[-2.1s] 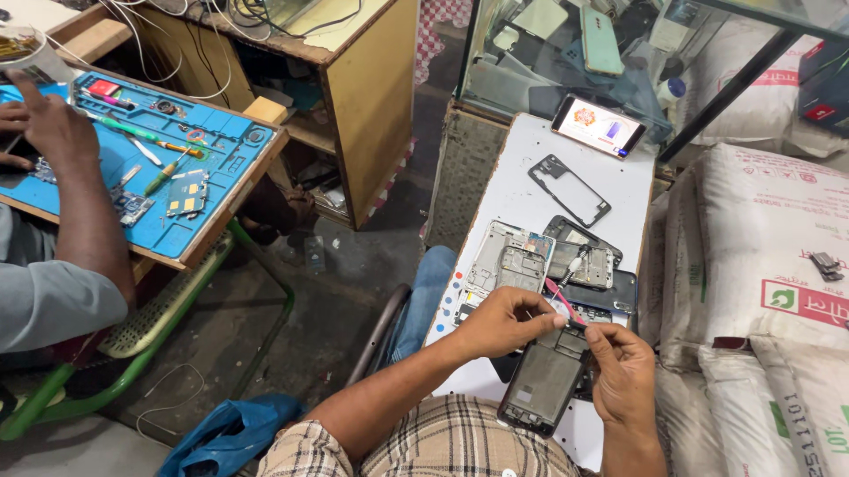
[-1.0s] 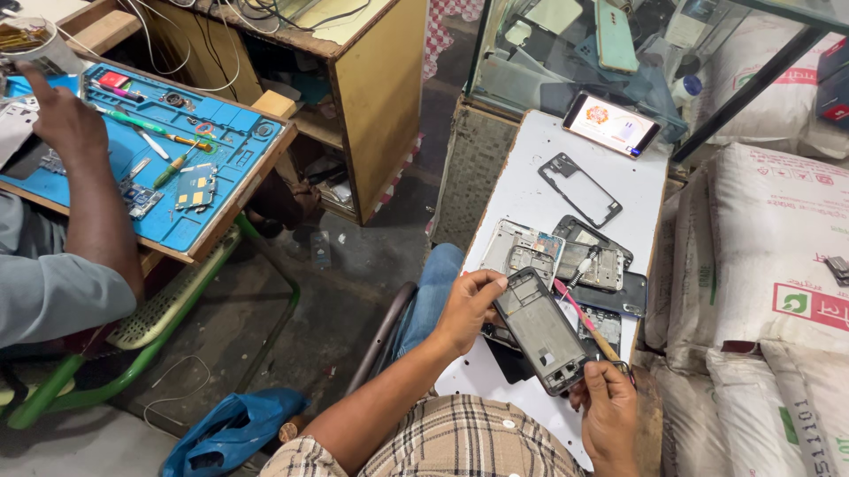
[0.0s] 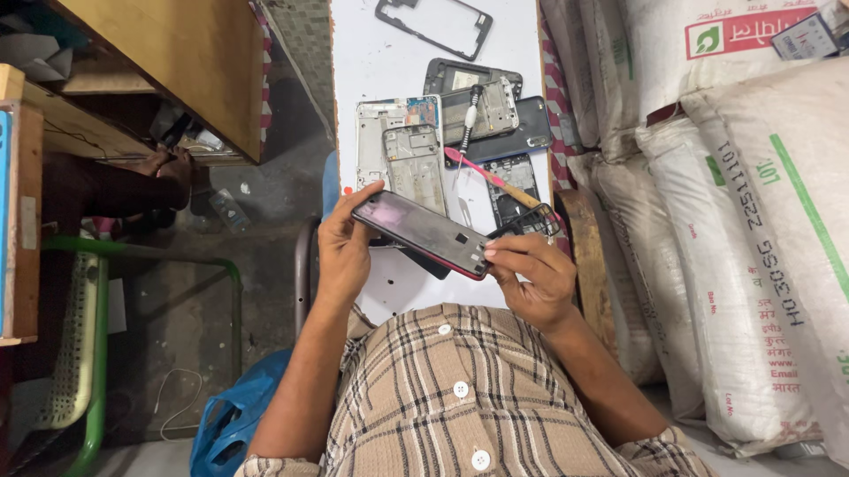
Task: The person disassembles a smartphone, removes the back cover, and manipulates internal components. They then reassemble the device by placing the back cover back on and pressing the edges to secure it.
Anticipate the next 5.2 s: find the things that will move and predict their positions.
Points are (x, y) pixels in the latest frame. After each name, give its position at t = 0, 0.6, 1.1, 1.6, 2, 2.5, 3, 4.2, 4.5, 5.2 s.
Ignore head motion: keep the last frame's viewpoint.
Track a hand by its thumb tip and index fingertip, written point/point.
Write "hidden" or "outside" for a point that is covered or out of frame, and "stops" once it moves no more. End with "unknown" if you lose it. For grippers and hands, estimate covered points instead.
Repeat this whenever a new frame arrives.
dark gray phone chassis with red edge: (423, 233) (429, 225) (424, 224) (423, 228) (440, 239) (432, 237) (431, 235) (432, 245) stops
left hand: (371, 208)/(381, 186) (369, 227)/(372, 184) (414, 240)/(365, 178) (403, 237)/(369, 183) (413, 240)/(388, 186) (409, 226)/(382, 181) (409, 231)/(381, 183) (402, 254)/(382, 194) (401, 258)/(381, 195) (398, 249)/(380, 197)
right hand: (484, 262)/(490, 254) (492, 247)/(492, 242) (478, 259)/(479, 251) (480, 273)/(482, 260) (485, 267)/(476, 243) (473, 255)/(462, 233) (471, 257)/(464, 230) (474, 260)/(462, 232) (473, 257)/(463, 230) (478, 260)/(469, 236)

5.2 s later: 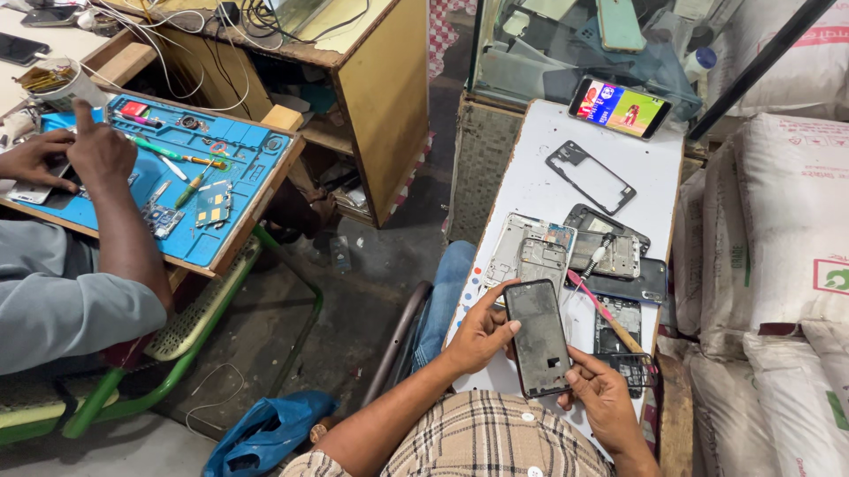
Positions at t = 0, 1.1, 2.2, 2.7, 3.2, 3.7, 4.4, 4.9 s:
left hand: (516, 325)/(516, 281) (519, 330)/(511, 278) (521, 335)/(510, 275) (522, 339)/(507, 275) (520, 338)/(506, 273) (521, 335)/(506, 270) (519, 332)/(505, 272) (530, 338)/(510, 272)
right hand: (570, 374)/(565, 350) (569, 373)/(564, 349) (566, 374)/(564, 346) (554, 390)/(564, 339) (555, 385)/(565, 339) (554, 382)/(564, 335) (548, 402)/(561, 340) (552, 395)/(563, 340)

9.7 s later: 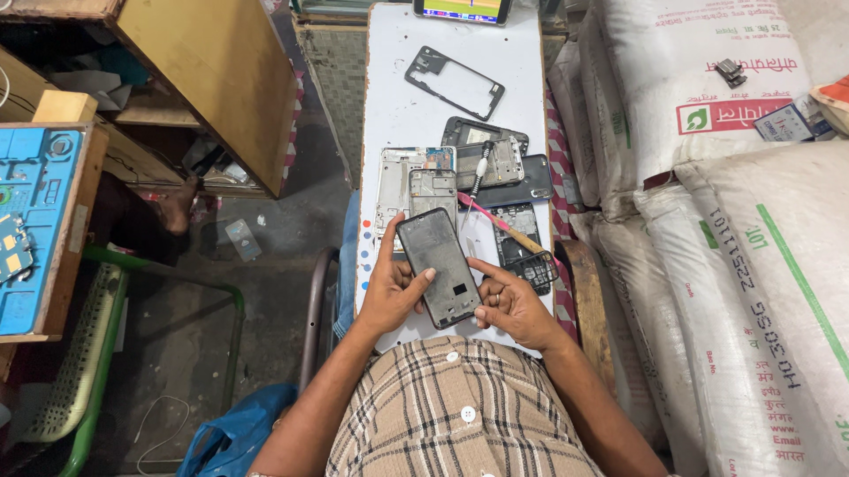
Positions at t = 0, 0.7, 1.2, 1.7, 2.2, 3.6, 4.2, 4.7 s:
dark gray phone chassis with red edge: (439, 268) (439, 269) (438, 268) (441, 268) (440, 268) (436, 284) (432, 281) (429, 281)
left hand: (430, 272)/(394, 215) (430, 272)/(395, 215) (430, 271)/(395, 215) (432, 273)/(395, 214) (436, 277)/(394, 214) (388, 258)/(391, 247) (376, 253)/(390, 258) (398, 254)/(393, 234)
right hand: (476, 314)/(470, 263) (476, 314)/(470, 264) (476, 315)/(468, 262) (476, 313)/(470, 264) (475, 315)/(469, 263) (482, 315)/(465, 274) (478, 310)/(464, 280) (477, 303)/(465, 281)

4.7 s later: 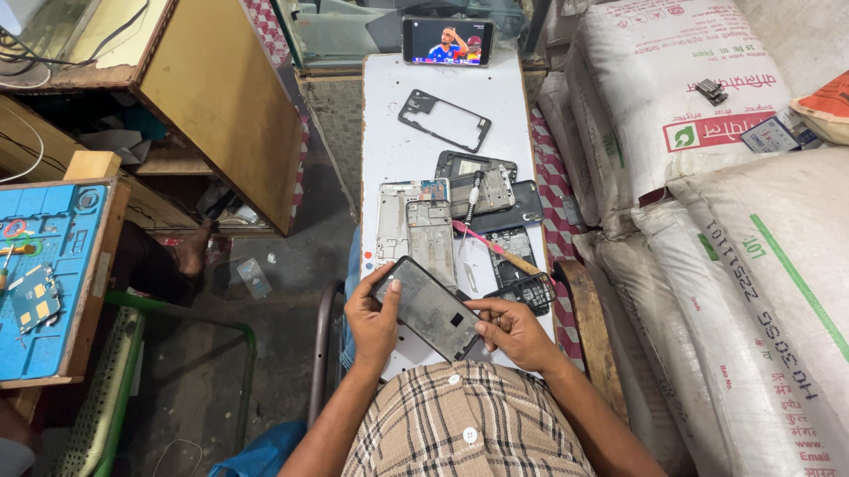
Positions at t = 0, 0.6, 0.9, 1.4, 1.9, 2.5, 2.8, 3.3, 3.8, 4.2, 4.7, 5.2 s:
dark gray phone chassis with red edge: (428, 309) (430, 307) (432, 303) (456, 295) (454, 298) stops
left hand: (397, 284)/(392, 265) (389, 282)/(395, 269) (389, 284)/(393, 267) (400, 290)/(407, 282) (400, 289)/(405, 288) stops
right hand: (477, 328)/(465, 307) (469, 348)/(458, 321) (468, 339)/(462, 325) (505, 304)/(502, 280) (500, 306)/(495, 281) (498, 308)/(496, 285) stops

